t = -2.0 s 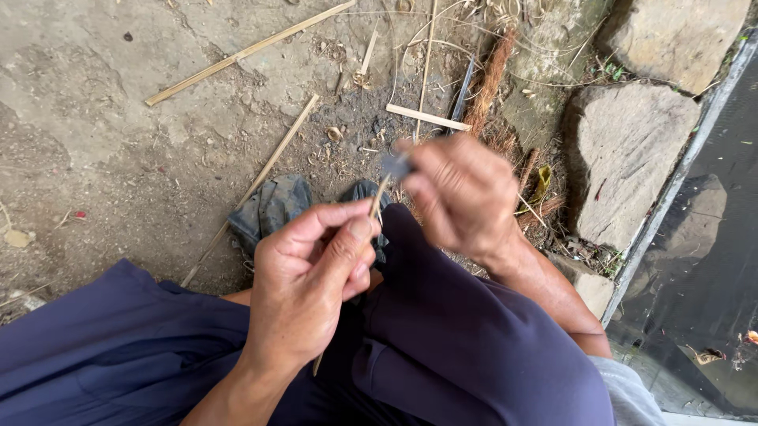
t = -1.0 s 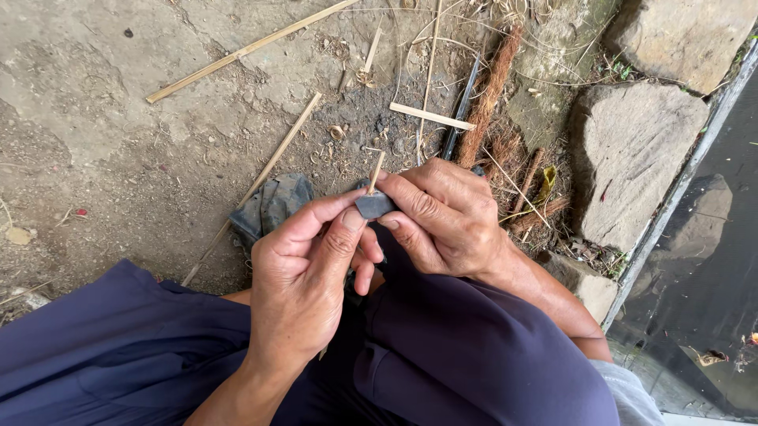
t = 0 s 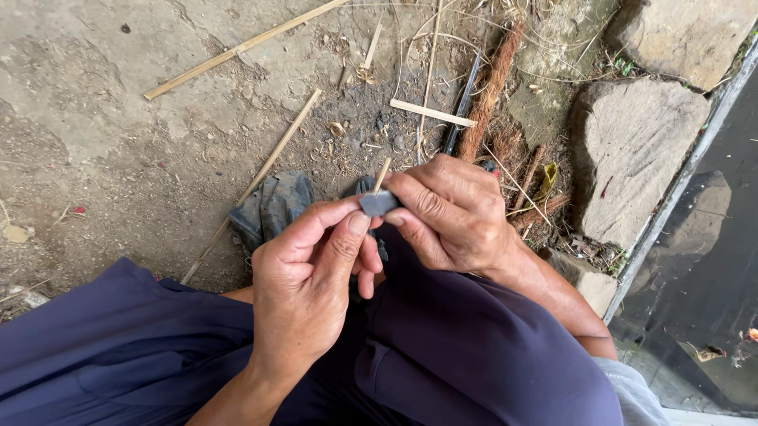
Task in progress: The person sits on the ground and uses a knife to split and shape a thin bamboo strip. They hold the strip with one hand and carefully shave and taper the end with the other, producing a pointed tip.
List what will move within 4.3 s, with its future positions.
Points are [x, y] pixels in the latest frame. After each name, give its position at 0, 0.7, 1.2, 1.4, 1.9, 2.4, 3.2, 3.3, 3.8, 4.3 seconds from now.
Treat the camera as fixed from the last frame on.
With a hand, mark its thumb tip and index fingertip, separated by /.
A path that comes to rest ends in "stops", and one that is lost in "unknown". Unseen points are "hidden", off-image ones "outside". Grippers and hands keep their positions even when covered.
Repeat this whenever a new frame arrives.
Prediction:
thin bamboo strip with tapered tip: [374, 192] [374, 193] [366, 206] [379, 197] [368, 207] [388, 226] [377, 212] [383, 202] [374, 210] [379, 221]
knife with dark grey blade: [380, 204] [378, 205] [393, 204] [383, 211] [396, 205] [433, 136] [404, 197] [389, 215] [398, 206] [429, 133]
left hand: [363, 223]/[377, 203] [361, 223]/[375, 203] [357, 217]/[372, 197] [365, 223]/[378, 203] [358, 220]/[371, 199] [371, 235]/[387, 221] [364, 223]/[378, 208] [366, 227]/[379, 207] [367, 227]/[375, 204] [368, 233]/[374, 214]
right hand: [387, 209]/[390, 175] [386, 214]/[389, 179] [408, 200]/[403, 168] [392, 219]/[392, 188] [412, 202]/[406, 169] [436, 152]/[428, 125] [415, 198]/[411, 163] [401, 223]/[400, 191] [410, 206]/[407, 176] [427, 149]/[431, 119]

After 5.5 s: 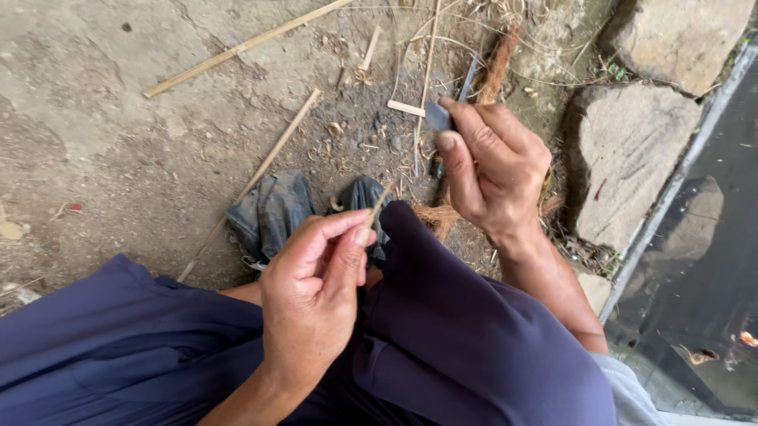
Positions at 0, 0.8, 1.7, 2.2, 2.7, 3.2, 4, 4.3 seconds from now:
thin bamboo strip with tapered tip: [371, 218] [374, 192] [388, 215] [400, 204] [395, 214] [398, 206] [394, 204] [383, 213]
knife with dark grey blade: [438, 117] [382, 204] [441, 186] [401, 217] [421, 179] [400, 219] [396, 217] [447, 160]
left hand: [367, 230]/[371, 212] [365, 217]/[364, 198] [385, 227]/[389, 206] [392, 231]/[397, 198] [391, 239]/[394, 211] [387, 237]/[400, 207] [380, 237]/[395, 210] [379, 245]/[388, 206]
right hand: [431, 139]/[429, 108] [400, 201]/[396, 177] [408, 199]/[404, 187] [406, 227]/[405, 175] [423, 190]/[429, 143] [408, 224]/[406, 182] [407, 223]/[408, 183] [447, 163]/[443, 125]

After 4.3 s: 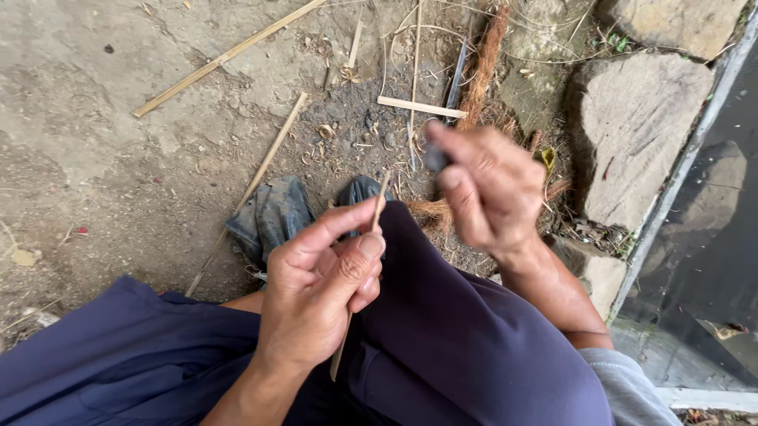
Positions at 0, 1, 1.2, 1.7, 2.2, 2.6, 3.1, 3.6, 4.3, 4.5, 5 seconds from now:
thin bamboo strip with tapered tip: [377, 215] [376, 212] [378, 212] [376, 215] [373, 218] [356, 211] [366, 214] [372, 194] [384, 217] [371, 212] [375, 216]
knife with dark grey blade: [437, 156] [388, 228] [388, 229] [380, 228] [389, 199] [387, 198] [385, 179] [372, 210] [427, 126] [389, 206] [434, 190]
left hand: [375, 248]/[381, 207] [367, 248]/[378, 212] [368, 247]/[379, 211] [375, 236]/[372, 210] [373, 241]/[376, 208] [356, 229]/[363, 197] [368, 237]/[374, 207] [368, 233]/[377, 209] [377, 240]/[378, 208] [374, 231]/[374, 199] [381, 237]/[377, 201]
right hand: [438, 159]/[431, 121] [403, 235]/[390, 193] [401, 235]/[389, 193] [391, 237]/[380, 198] [397, 207]/[402, 167] [405, 202]/[401, 163] [393, 183]/[396, 139] [389, 210]/[387, 172] [423, 146]/[424, 108] [407, 204]/[399, 169] [448, 184]/[428, 161]

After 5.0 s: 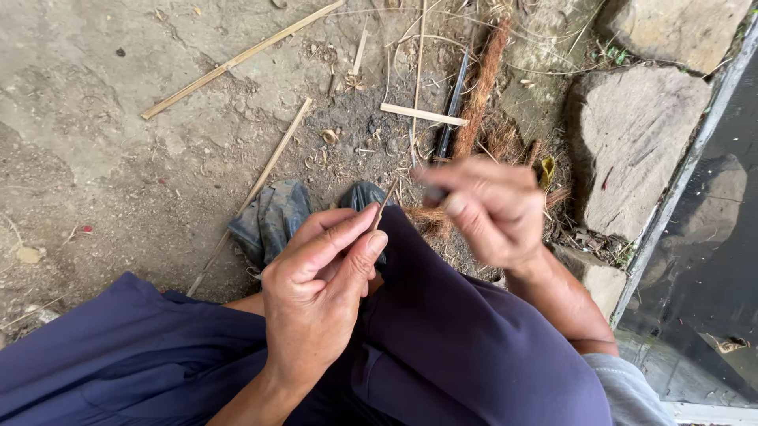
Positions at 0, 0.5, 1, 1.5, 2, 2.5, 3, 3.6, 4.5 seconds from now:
thin bamboo strip with tapered tip: [377, 219] [392, 231] [392, 235] [391, 230] [384, 226] [390, 234] [384, 226] [390, 231] [385, 217]
knife with dark grey blade: [435, 194] [403, 245] [402, 249] [393, 247] [417, 218] [399, 224] [410, 244] [406, 243] [397, 224]
left hand: [382, 240]/[378, 205] [386, 255]/[385, 224] [386, 258]/[386, 230] [386, 251]/[386, 223] [384, 244]/[380, 220] [387, 248]/[385, 225] [382, 244]/[381, 218] [385, 250]/[385, 222] [378, 237]/[379, 214]
right hand: [449, 189]/[429, 166] [421, 249]/[399, 213] [418, 252]/[398, 217] [408, 253]/[393, 214] [422, 218]/[422, 209] [407, 222]/[414, 218] [409, 245]/[403, 208] [407, 246]/[398, 209] [396, 229]/[394, 199]

